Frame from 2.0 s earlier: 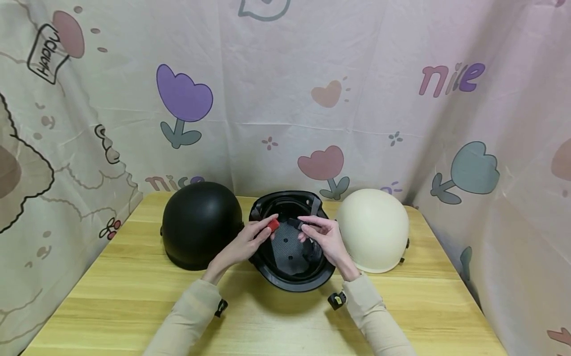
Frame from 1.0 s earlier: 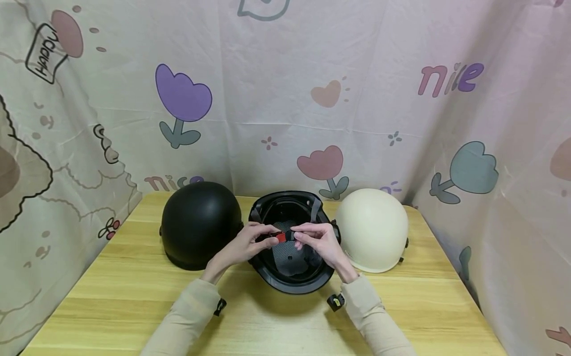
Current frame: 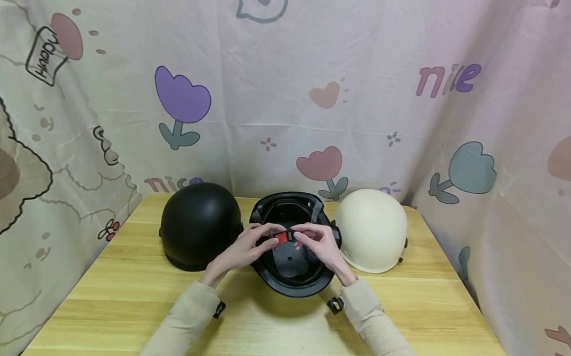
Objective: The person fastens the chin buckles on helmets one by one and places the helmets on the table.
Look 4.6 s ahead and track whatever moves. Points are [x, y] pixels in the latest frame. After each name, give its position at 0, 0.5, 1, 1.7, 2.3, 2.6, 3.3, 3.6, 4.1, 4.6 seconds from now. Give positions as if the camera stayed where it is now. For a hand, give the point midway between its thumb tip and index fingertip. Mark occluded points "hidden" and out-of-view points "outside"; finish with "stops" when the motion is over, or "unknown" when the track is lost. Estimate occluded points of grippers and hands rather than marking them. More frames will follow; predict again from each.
black helmet: [293, 244] [292, 244] [290, 243] [287, 237] [287, 234] [287, 233] [282, 230] [281, 227] stops
left hand: [276, 239] [274, 243] [267, 237] [261, 238] [248, 225] [245, 223] [238, 219] [237, 217] stops
right hand: [288, 234] [288, 234] [304, 226] [313, 226] [314, 230] [315, 229] [310, 232] [308, 236] stops

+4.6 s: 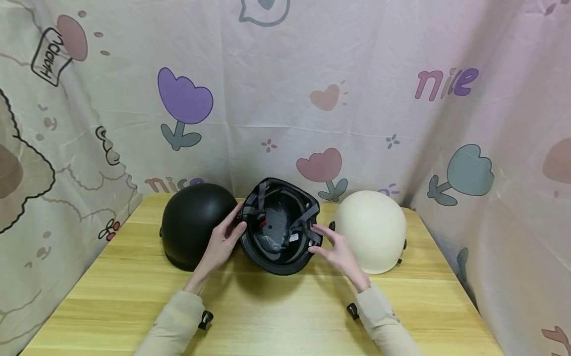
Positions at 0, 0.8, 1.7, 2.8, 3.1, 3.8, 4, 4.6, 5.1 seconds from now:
left hand: [236, 214] [241, 214] [245, 218] [253, 219] [252, 215] [253, 209] stops
right hand: [305, 239] [306, 238] [306, 239] [300, 244] [297, 245] [293, 245] [293, 239] [285, 218] [274, 209]

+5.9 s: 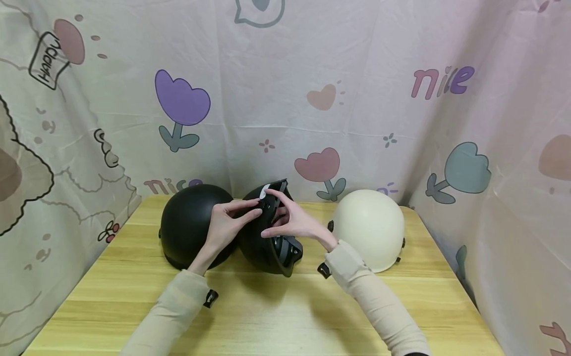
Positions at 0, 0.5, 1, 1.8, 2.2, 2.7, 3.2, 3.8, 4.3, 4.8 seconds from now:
black helmet: [269, 227] [268, 227] [269, 225] [265, 223] [264, 223] [266, 221] [269, 222] [274, 222] [278, 222] [283, 224]
right hand: [258, 211] [258, 211] [264, 206] [273, 198] [276, 196] [283, 195] [289, 195] [297, 199] [301, 200] [304, 203]

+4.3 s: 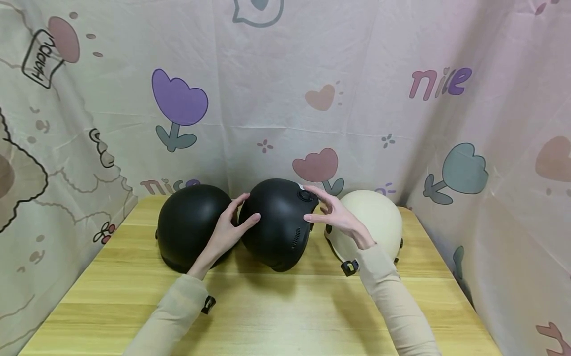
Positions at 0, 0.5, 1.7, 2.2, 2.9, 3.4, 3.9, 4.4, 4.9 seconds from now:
left hand: [247, 206] [241, 213] [243, 231] [243, 231] [245, 229] stops
right hand: [300, 201] [303, 204] [303, 219] [303, 223] [302, 227] stops

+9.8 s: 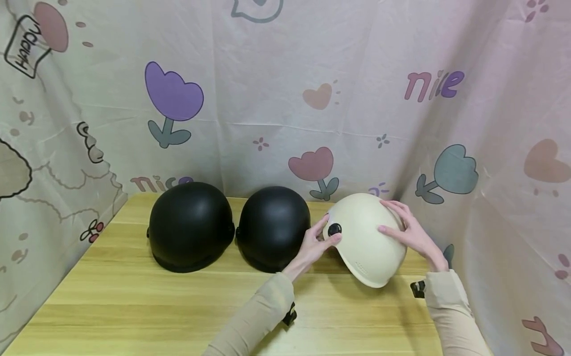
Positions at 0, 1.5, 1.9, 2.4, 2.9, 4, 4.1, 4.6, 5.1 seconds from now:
left hand: [330, 225] [334, 206] [337, 201] [342, 201] [347, 201] [334, 217] [333, 219] [333, 228] [335, 235]
right hand: [378, 216] [379, 210] [375, 210] [373, 212] [373, 213] [370, 214] [371, 214] [380, 219] [388, 222]

